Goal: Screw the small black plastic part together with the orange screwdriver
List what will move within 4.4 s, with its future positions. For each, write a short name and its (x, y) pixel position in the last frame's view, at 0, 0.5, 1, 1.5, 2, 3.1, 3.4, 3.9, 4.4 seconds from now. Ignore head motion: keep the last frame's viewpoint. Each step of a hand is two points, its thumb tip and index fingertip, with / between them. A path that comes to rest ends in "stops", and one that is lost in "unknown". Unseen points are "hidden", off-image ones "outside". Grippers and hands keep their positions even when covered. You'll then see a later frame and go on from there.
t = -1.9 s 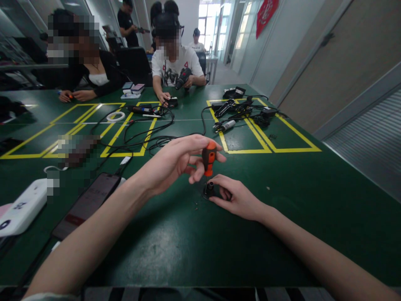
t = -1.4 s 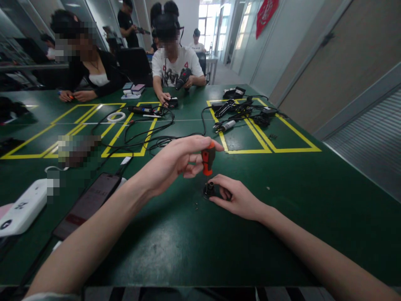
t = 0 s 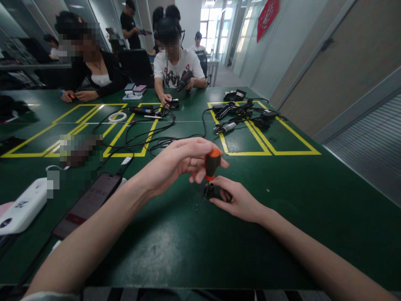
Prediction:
orange and black screwdriver: (211, 171) (209, 172) (208, 171) (211, 173) (212, 171) (207, 163) (207, 165) (211, 167) (206, 175)
left hand: (220, 148)/(221, 159) (224, 153)/(220, 158) (228, 158)/(220, 157) (223, 151)/(220, 153) (223, 149)/(216, 155) (220, 161)/(208, 160) (223, 158)/(211, 159) (242, 164)/(211, 163) (206, 155)/(207, 168)
right hand: (211, 199)/(207, 190) (211, 199)/(206, 190) (211, 199)/(206, 191) (211, 199)/(207, 191) (211, 199)/(207, 191) (210, 200)/(205, 190) (209, 197)/(206, 183) (200, 188)/(207, 192) (201, 186)/(201, 190)

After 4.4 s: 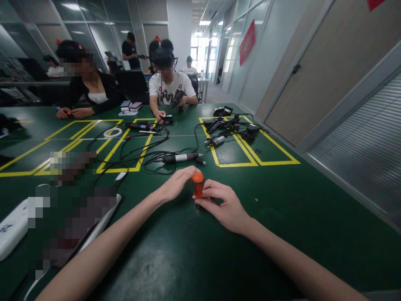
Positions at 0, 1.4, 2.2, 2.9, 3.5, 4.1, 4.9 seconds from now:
orange and black screwdriver: (198, 188) (218, 181) (219, 179) (221, 180) stops
left hand: (198, 169)/(200, 181) (204, 206)/(203, 199) (204, 205)/(201, 202) stops
right hand: (194, 199)/(194, 203) (205, 190)/(209, 191) (209, 189)/(209, 192) (209, 191)/(211, 191) (207, 194)/(208, 194) (209, 191)/(209, 191) (206, 193)/(208, 194)

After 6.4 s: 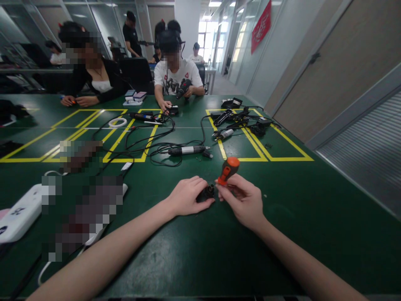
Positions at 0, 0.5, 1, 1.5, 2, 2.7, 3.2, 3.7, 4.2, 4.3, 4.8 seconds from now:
orange and black screwdriver: (224, 176) (229, 176) (233, 177) (229, 174) (233, 175) (229, 172) (233, 182) (230, 181) (235, 179) (237, 181) (234, 162)
right hand: (216, 187)/(215, 187) (216, 186)/(220, 184) (217, 185)/(221, 184) (218, 185)/(219, 183) (218, 186)/(218, 184) (220, 182)/(217, 184) (216, 189)/(218, 192) (218, 188)/(218, 194) (219, 187)/(216, 187) (218, 187)/(216, 187) (225, 170)/(222, 170)

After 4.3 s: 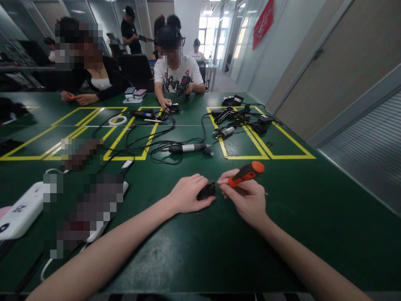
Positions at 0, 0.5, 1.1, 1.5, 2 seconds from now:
orange and black screwdriver: (239, 178) (236, 159) (210, 174) stops
small black plastic part: (207, 191) (207, 190) (204, 187) (208, 182) (227, 187)
left hand: (214, 198)/(206, 193) (214, 200)/(205, 193) (216, 198)/(206, 190) (217, 193)/(208, 184) (195, 164)/(202, 170)
right hand: (219, 185)/(217, 185) (226, 168)/(223, 168) (223, 178)/(217, 174) (208, 195)/(205, 180) (222, 193)/(214, 186)

